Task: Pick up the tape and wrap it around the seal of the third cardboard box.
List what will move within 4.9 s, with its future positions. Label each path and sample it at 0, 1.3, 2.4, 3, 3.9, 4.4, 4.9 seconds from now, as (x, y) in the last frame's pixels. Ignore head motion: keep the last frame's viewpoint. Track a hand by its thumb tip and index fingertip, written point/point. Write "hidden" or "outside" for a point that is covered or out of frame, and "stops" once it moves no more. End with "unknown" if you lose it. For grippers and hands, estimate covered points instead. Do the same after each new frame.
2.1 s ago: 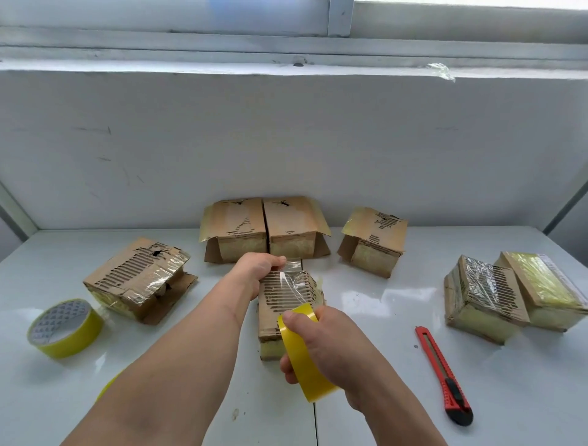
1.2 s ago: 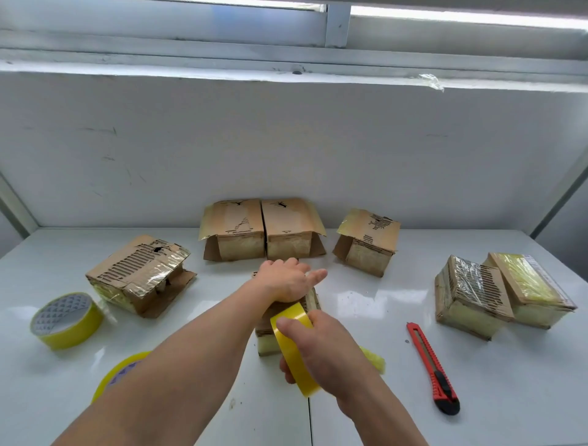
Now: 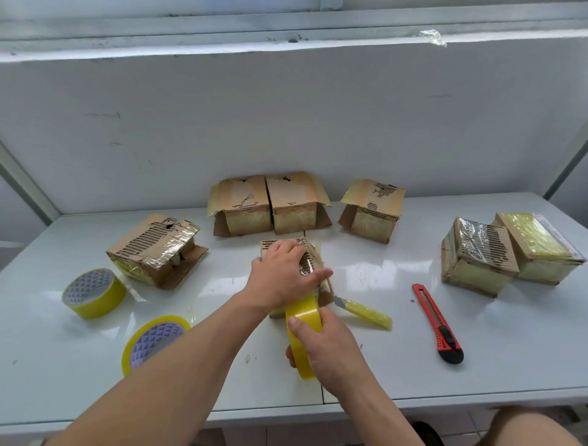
small taped cardboard box: (294, 278) (286, 284) (280, 276) (283, 271) (278, 267) (272, 274) (272, 293)
yellow tape roll: (304, 338) (302, 343) (290, 329) (287, 314) (288, 321) (282, 318) (291, 364)
left hand: (328, 266)/(305, 248) (320, 272)/(312, 266) (308, 239)/(277, 240) (308, 257)/(278, 244) (308, 261)/(281, 242) (304, 253)/(278, 239) (297, 259)/(272, 270)
right hand: (291, 315)/(297, 323) (288, 311)/(293, 321) (275, 299)/(278, 312) (271, 303)/(275, 302) (276, 298)/(278, 309) (270, 291)/(275, 302) (279, 321)/(285, 342)

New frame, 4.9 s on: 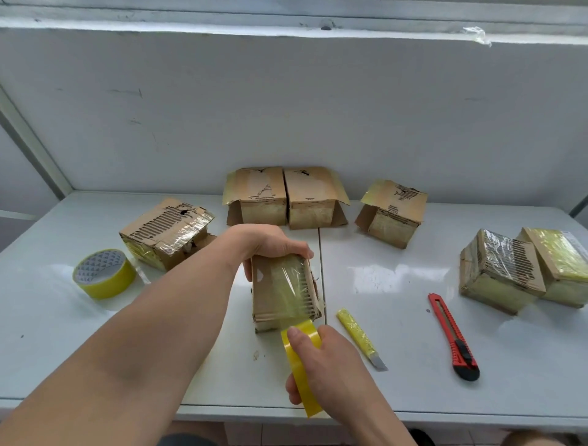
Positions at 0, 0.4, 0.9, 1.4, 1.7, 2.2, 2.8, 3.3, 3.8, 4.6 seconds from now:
small taped cardboard box: (285, 291) (287, 294) (291, 297) (289, 299) (286, 304) (287, 301) (285, 295) (283, 293) (287, 290) (286, 281)
yellow tape roll: (304, 368) (302, 362) (304, 364) (302, 368) (305, 364) (309, 370) (303, 361) (292, 346) (291, 353) (297, 346)
left hand: (314, 258)/(286, 267) (308, 248)/(273, 253) (327, 285)/(284, 255) (322, 296)/(296, 263) (322, 286)/(298, 278) (325, 281)/(296, 278) (319, 266)/(290, 279) (307, 254)/(286, 253) (324, 296)/(285, 247) (314, 247)/(296, 255)
right hand: (295, 322)/(299, 343) (291, 314)/(296, 338) (288, 336)/(294, 345) (288, 335)/(290, 352) (291, 323)/(293, 341) (294, 326)/(298, 346) (285, 323)/(291, 338) (276, 329)/(279, 327) (274, 325)/(276, 324) (286, 307)/(290, 325)

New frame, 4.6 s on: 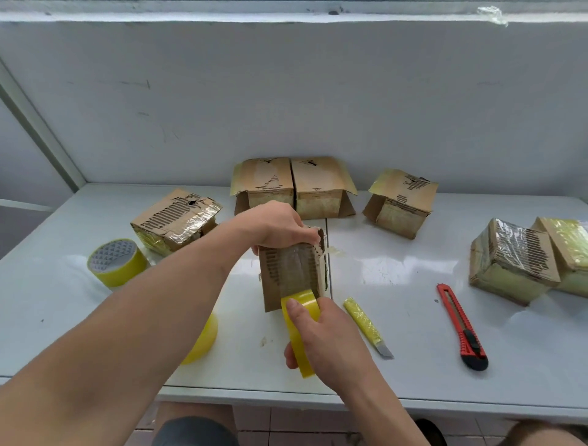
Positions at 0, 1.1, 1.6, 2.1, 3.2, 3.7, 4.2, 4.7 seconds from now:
yellow tape roll: (303, 333) (315, 345) (302, 345) (307, 345) (305, 352) (303, 352) (308, 353) (292, 355)
yellow utility knife: (367, 327) (367, 327) (367, 327) (367, 327) (351, 318) (353, 319) (357, 308) (335, 269)
left hand: (320, 236)/(303, 245) (331, 238)/(302, 221) (325, 240)/(310, 223) (320, 220)/(302, 198) (296, 302)/(299, 307) (299, 305)/(301, 308) (301, 306)/(305, 306) (296, 309)/(299, 309)
right hand: (292, 294)/(296, 312) (304, 304)/(309, 322) (296, 304)/(296, 324) (300, 300)/(305, 320) (348, 313)/(357, 310) (347, 312)/(357, 312) (370, 292)/(360, 297) (327, 268)/(333, 264)

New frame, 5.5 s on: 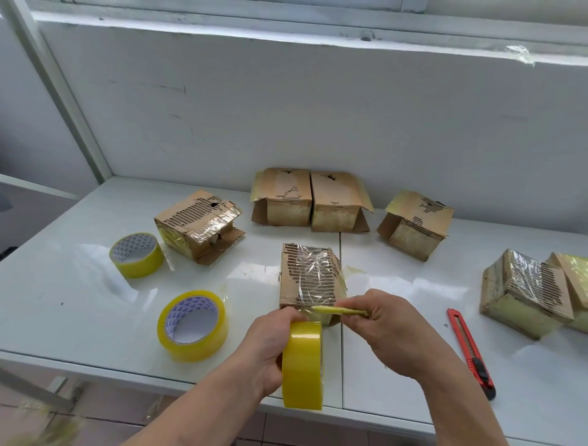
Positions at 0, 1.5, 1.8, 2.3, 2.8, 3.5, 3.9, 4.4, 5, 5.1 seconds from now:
small taped cardboard box: (311, 280) (311, 280) (311, 280) (311, 280) (311, 280) (311, 280) (311, 280) (336, 269) (332, 292) (332, 292)
yellow tape roll: (302, 365) (287, 347) (293, 341) (295, 341) (295, 340) (248, 320) (247, 326) stops
yellow utility knife: (340, 311) (414, 342) stops
left hand: (310, 317)/(310, 316) (293, 296)/(299, 299) (294, 299)/(299, 294) (295, 310)/(296, 281) (295, 298)/(298, 300) (289, 310)/(274, 281) (326, 274)/(301, 256) (339, 262)/(309, 243) (326, 244)/(325, 251) (323, 241)/(323, 251)
right hand: (343, 308)/(325, 306) (320, 284)/(312, 281) (299, 308)/(304, 292) (307, 298)/(297, 306) (299, 310)/(303, 287) (352, 290)/(343, 290) (368, 302)/(359, 299) (375, 278)/(363, 278) (340, 251)/(342, 259) (336, 255)/(337, 258)

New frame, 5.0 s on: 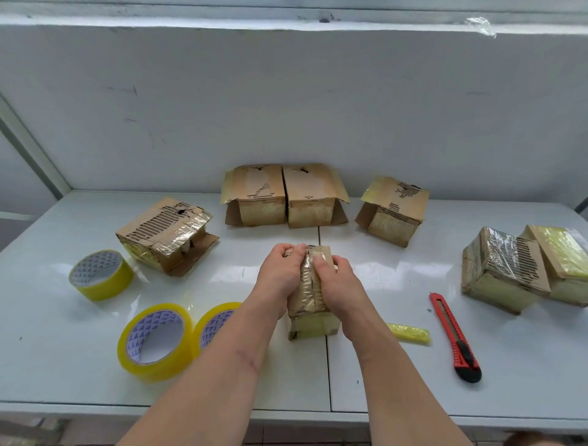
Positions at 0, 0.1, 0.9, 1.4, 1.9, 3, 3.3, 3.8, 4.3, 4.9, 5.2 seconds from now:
yellow tape roll: (225, 336) (225, 336) (225, 336) (225, 336) (225, 336) (225, 336) (228, 342) (255, 302) (304, 259) (323, 299) (321, 289)
left hand: (302, 242)/(301, 250) (299, 239)/(300, 250) (321, 249)/(303, 255) (318, 248)/(302, 256) (318, 247)/(304, 256) (252, 262)/(260, 263) (233, 312)/(252, 301) (249, 274)/(253, 259) (291, 204)/(298, 214) (301, 205)/(301, 208) (305, 227)/(300, 234)
right hand: (315, 249)/(320, 256) (313, 253)/(315, 255) (300, 282)/(310, 260) (300, 288)/(325, 260) (301, 290)/(326, 263) (303, 266)/(339, 249) (310, 267)/(333, 248) (290, 274)/(283, 283) (312, 236)/(300, 247) (307, 264)/(311, 278) (301, 249)/(308, 269)

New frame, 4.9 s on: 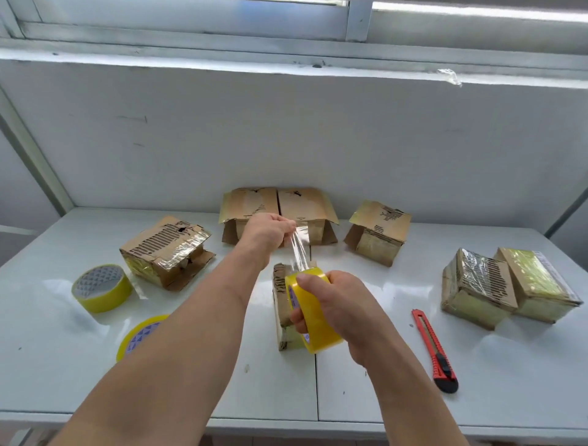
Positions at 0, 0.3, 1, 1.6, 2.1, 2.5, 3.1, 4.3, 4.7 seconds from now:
small taped cardboard box: (292, 308) (292, 308) (292, 309) (297, 313) (304, 319) (306, 323) (299, 316) stops
yellow tape roll: (311, 311) (310, 303) (307, 299) (318, 363) (317, 374) (319, 385) (309, 383) (309, 373) (303, 364)
left hand: (294, 226)/(294, 229) (297, 246)/(292, 252) (320, 255)/(316, 270) (320, 258)/(306, 268) (321, 261)/(308, 261) (327, 275)/(306, 267) (328, 302)/(304, 288) (325, 252)/(286, 263) (330, 284)/(293, 268)
right hand: (297, 278)/(301, 290) (293, 264)/(298, 282) (291, 257)/(298, 279) (312, 329)/(311, 339) (313, 345)/(311, 352) (311, 350)/(309, 363) (299, 345)/(296, 358) (292, 336)/(293, 349) (286, 336)/(290, 341)

